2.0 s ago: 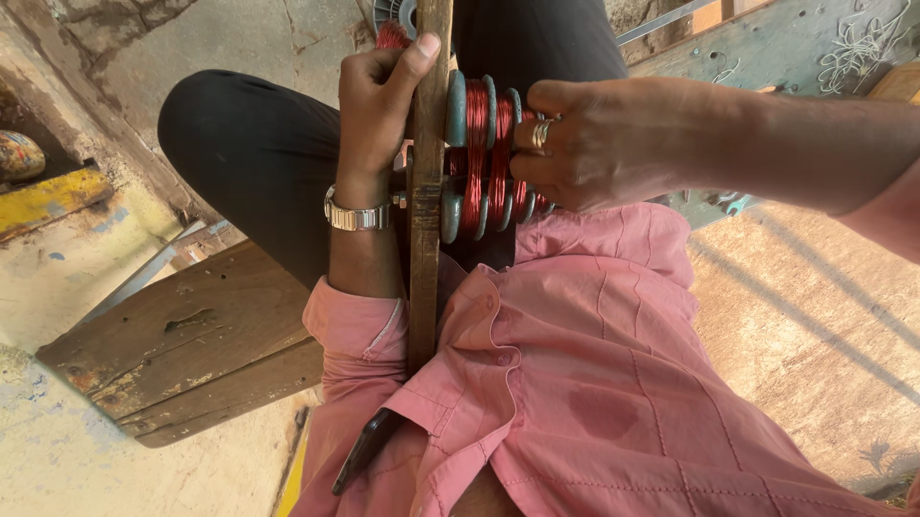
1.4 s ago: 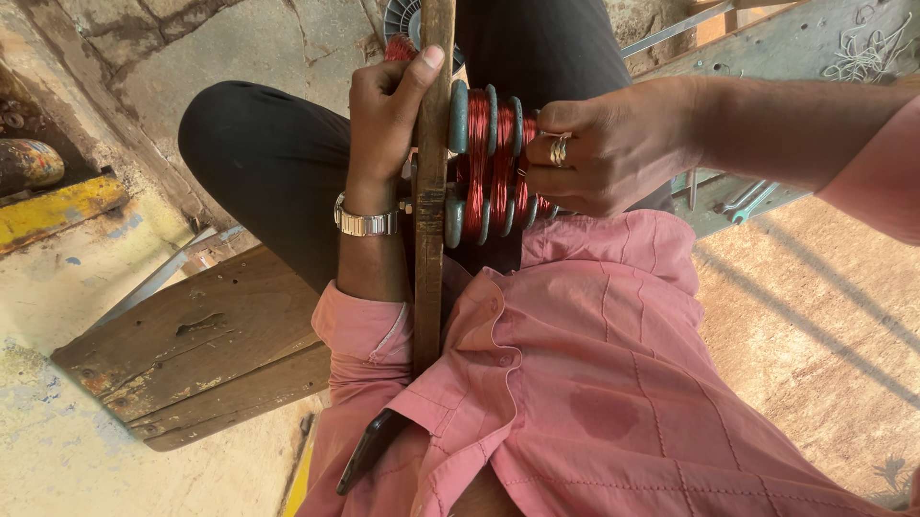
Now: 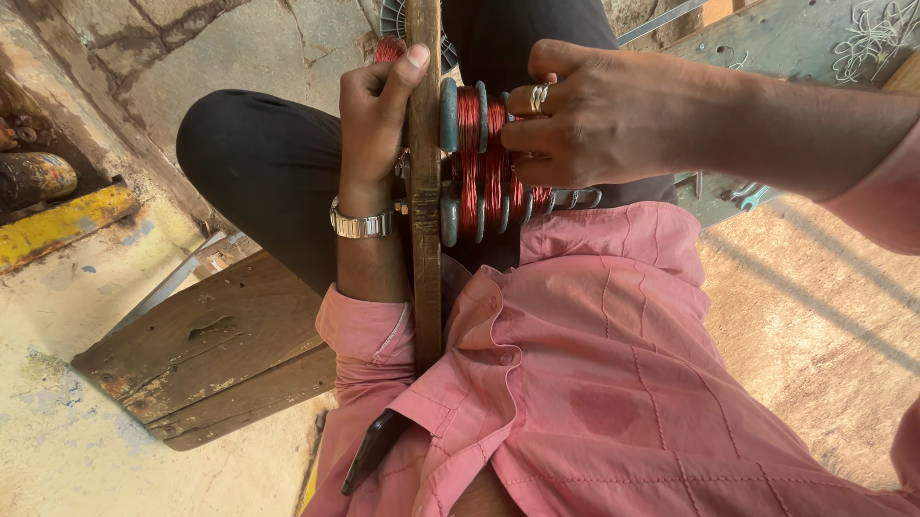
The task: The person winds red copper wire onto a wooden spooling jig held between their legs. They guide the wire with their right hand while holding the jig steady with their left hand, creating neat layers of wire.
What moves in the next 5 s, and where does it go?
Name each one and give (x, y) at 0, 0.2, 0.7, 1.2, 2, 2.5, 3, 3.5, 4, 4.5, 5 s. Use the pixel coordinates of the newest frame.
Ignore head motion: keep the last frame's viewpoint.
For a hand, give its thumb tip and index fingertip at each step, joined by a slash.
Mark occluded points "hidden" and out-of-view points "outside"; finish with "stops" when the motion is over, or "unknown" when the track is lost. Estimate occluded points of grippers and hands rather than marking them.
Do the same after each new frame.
left hand: (416, 56)/(401, 116) (417, 55)/(404, 116) (415, 55)/(409, 113) (414, 56)/(404, 115) (415, 55)/(408, 114) (418, 57)/(413, 113) stops
right hand: (560, 163)/(552, 153) (539, 150)/(541, 145) (537, 162)/(543, 148) (539, 153)/(555, 142) (537, 155)/(548, 147) (535, 152)/(542, 146) (533, 156)/(536, 149) (540, 154)/(538, 150) (534, 161)/(534, 148) (527, 162)/(529, 149) (532, 163)/(543, 150)

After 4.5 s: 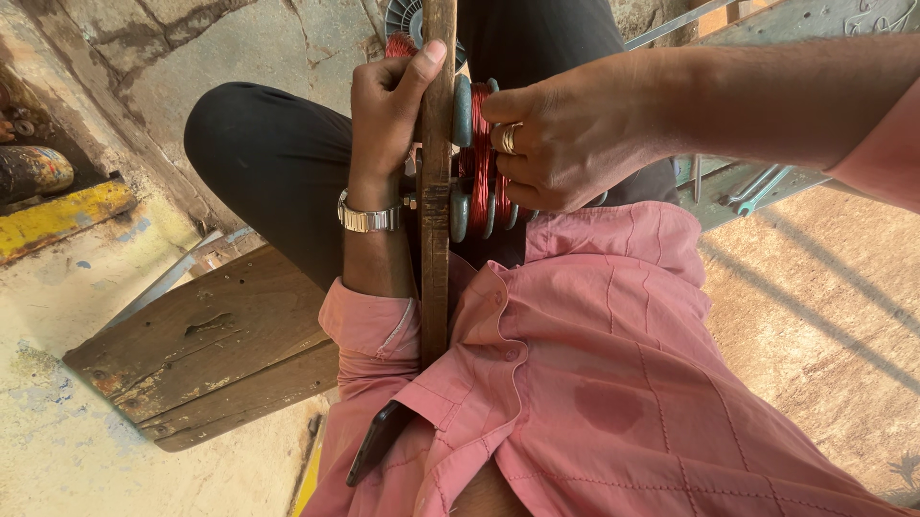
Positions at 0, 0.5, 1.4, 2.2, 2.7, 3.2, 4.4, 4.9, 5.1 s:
left hand: (433, 54)/(433, 107) (434, 54)/(429, 109) (432, 52)/(411, 112) (440, 59)/(422, 114) (443, 56)/(427, 112) (445, 59)/(423, 114) (446, 59)/(434, 107) stops
right hand: (543, 161)/(545, 148) (546, 162)/(558, 149) (597, 161)/(629, 153) (569, 181)/(558, 182) stops

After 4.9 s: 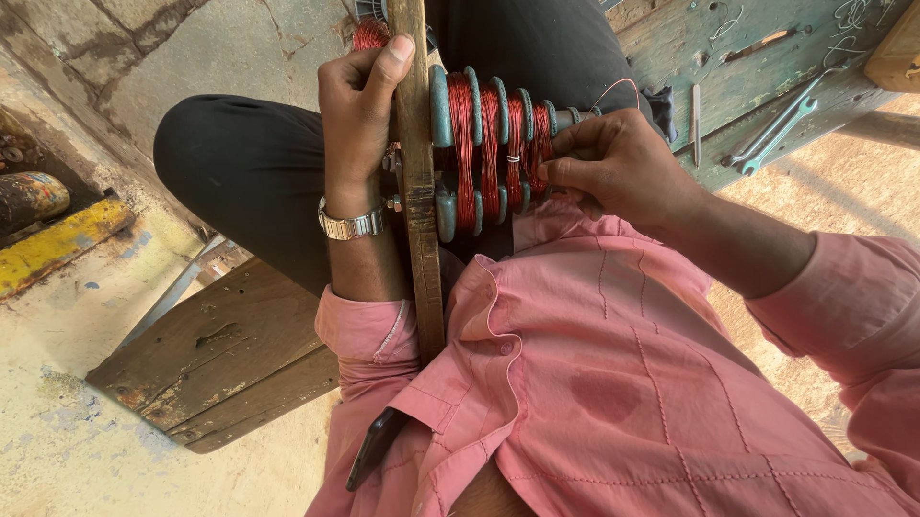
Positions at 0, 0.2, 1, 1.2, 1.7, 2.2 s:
right hand: (549, 171)/(541, 168) (551, 172)/(541, 168) (547, 150)/(540, 164) (547, 154)/(541, 165) stops

